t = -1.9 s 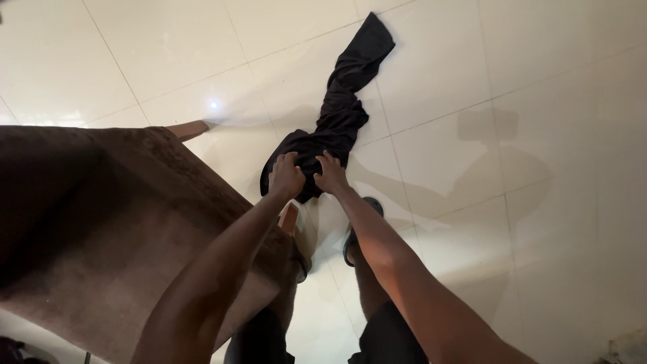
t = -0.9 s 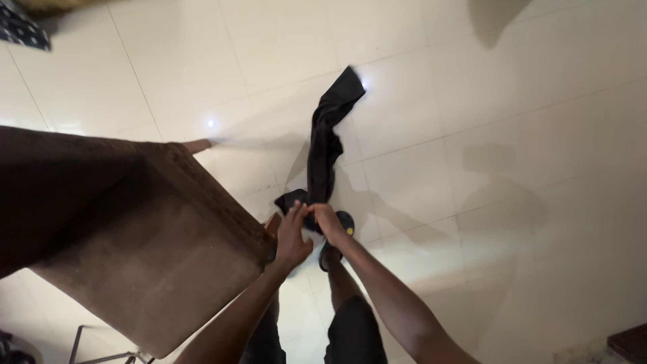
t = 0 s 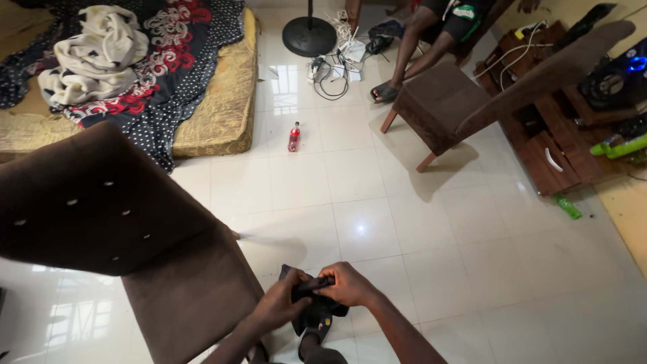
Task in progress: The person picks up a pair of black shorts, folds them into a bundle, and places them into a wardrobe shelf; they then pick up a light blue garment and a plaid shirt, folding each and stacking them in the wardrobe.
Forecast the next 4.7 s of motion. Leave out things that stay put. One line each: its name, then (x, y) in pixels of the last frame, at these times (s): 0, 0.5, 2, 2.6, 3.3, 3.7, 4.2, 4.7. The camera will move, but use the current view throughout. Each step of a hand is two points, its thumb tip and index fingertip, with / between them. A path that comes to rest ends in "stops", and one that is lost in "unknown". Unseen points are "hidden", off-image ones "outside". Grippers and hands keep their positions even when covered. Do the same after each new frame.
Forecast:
black shorts: (311, 300) (266, 313) outside outside outside (195, 353) (204, 342) outside
left hand: (310, 300)/(305, 280) (226, 319)/(234, 310) outside outside/(13, 358) outside (34, 334)/(65, 323) (185, 352)/(201, 352) (185, 349)/(208, 359)
right hand: (319, 292)/(321, 290) (284, 314)/(283, 304) outside outside/(272, 358) outside (297, 359)/(306, 344) outside/(170, 362) outside

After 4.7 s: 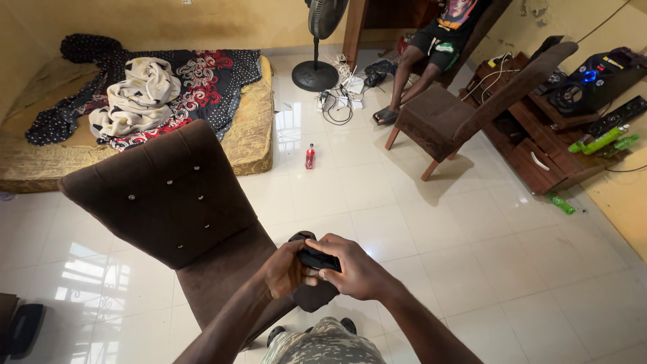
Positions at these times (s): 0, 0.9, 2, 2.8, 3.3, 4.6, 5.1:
black shorts: (316, 267) (295, 267) (179, 269) (185, 254) (192, 209) (281, 273) (215, 309)
left hand: (304, 242)/(320, 249) (238, 261)/(252, 259) (128, 244)/(132, 239) (124, 261)/(127, 261) (131, 209)/(148, 209) (224, 277)/(268, 260) (213, 316)/(194, 296)
right hand: (324, 273)/(306, 240) (346, 241)/(327, 237) (243, 240)/(223, 222) (229, 194)/(235, 186) (226, 144)/(225, 117) (265, 205)/(272, 228) (237, 286)/(231, 292)

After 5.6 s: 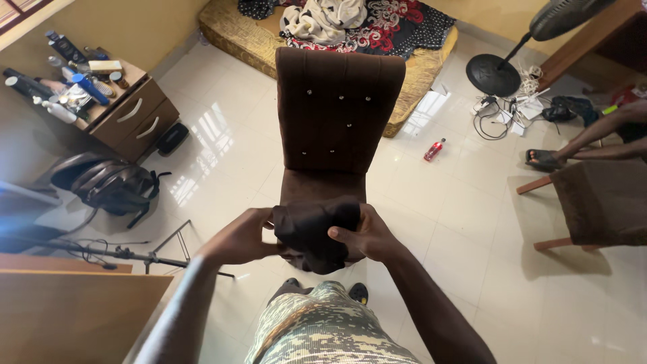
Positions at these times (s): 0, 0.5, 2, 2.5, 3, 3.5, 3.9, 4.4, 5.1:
black shorts: (317, 233) (295, 233) (338, 225) (339, 243) (298, 204) (336, 239) (355, 223) (366, 196) (355, 229)
left hand: (291, 254)/(300, 225) (286, 217)/(298, 201) (313, 213)/(306, 178) (332, 219)/(339, 186) (292, 178)/(300, 164) (333, 213)/(348, 209) (362, 261)/(370, 257) (359, 239)/(343, 182) (347, 209)/(361, 211)
right hand: (329, 235)/(328, 220) (308, 223)/(305, 218) (372, 220)/(363, 215) (385, 216)/(346, 213) (359, 215)/(355, 203) (371, 189)/(333, 205) (407, 167)/(359, 172) (426, 151)/(379, 143) (378, 260)/(357, 224)

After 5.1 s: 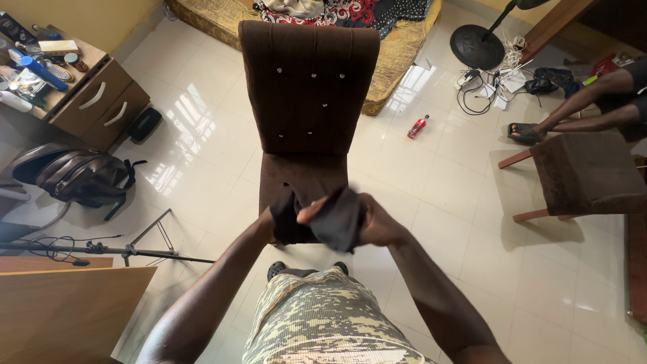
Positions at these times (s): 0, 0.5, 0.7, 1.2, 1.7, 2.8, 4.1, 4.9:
black shorts: (318, 216) (290, 176) (290, 182) (289, 217) (252, 212) (194, 284) outside outside
left hand: (312, 195)/(329, 196) (299, 165)/(309, 161) (289, 171)/(302, 169) (269, 199)/(277, 194) (206, 206)/(224, 184) (135, 318)/(153, 301) outside outside
right hand: (338, 249)/(316, 213) (326, 236)/(328, 236) (345, 188)/(322, 211) (313, 192)/(301, 182) (242, 201)/(243, 178) (149, 276)/(156, 284) outside outside

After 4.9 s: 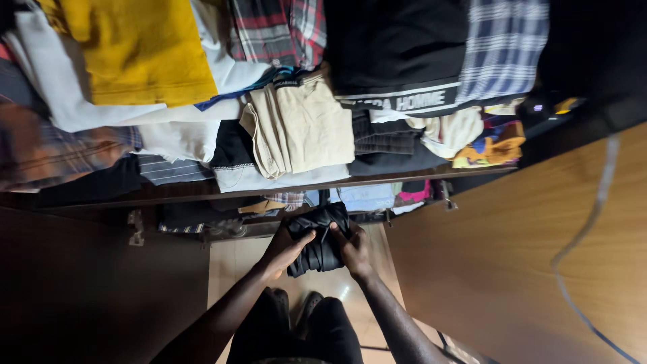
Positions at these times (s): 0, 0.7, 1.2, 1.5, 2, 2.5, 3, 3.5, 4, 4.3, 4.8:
black shorts: (317, 238) (307, 204) (307, 205) (306, 205) (314, 198) stops
left hand: (315, 232)/(309, 218) (297, 212)/(287, 194) (295, 214)/(287, 210) (298, 226)/(293, 219) (310, 223)/(308, 199) (313, 220)/(308, 189) (314, 223)/(312, 203) (318, 223)/(316, 210) (363, 213)/(375, 202) (385, 188)/(387, 162) (387, 181)/(386, 155)
right hand: (331, 228)/(331, 233) (320, 197)/(326, 195) (323, 204)/(321, 197) (319, 212)/(319, 195) (309, 220)/(317, 197) (306, 213)/(317, 187) (310, 222)/(321, 198) (323, 228)/(332, 206) (360, 218)/(373, 203) (374, 195)/(393, 180) (378, 189)/(393, 170)

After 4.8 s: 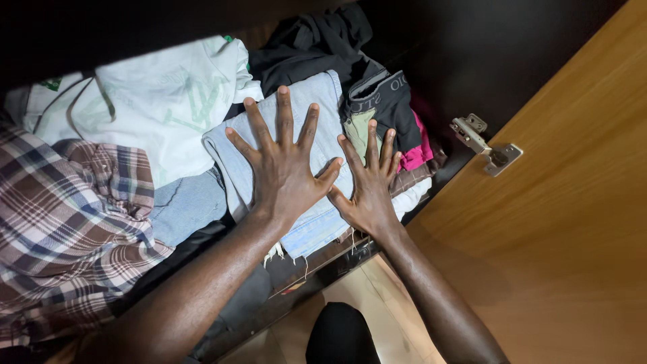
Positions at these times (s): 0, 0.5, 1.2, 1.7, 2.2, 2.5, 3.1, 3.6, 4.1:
stack of grey, green and pink underwear: (386, 116) (386, 116) (386, 116) (390, 122) (393, 124) (390, 132) (382, 138) (382, 137) (393, 132)
left hand: (339, 164)/(312, 110) (342, 170)/(314, 112) (385, 157)/(393, 108) (390, 187)/(395, 148) (383, 146)/(391, 131) (387, 170)/(391, 151) (364, 213)/(372, 175) (373, 184)/(333, 138) (387, 158)/(368, 107)
right hand: (330, 192)/(341, 139) (343, 201)/(358, 154) (388, 185)/(427, 153) (403, 187)/(431, 153) (418, 197)/(431, 167) (449, 163)/(414, 163) (393, 142)/(430, 131) (406, 152)/(411, 134) (405, 152)/(427, 110)

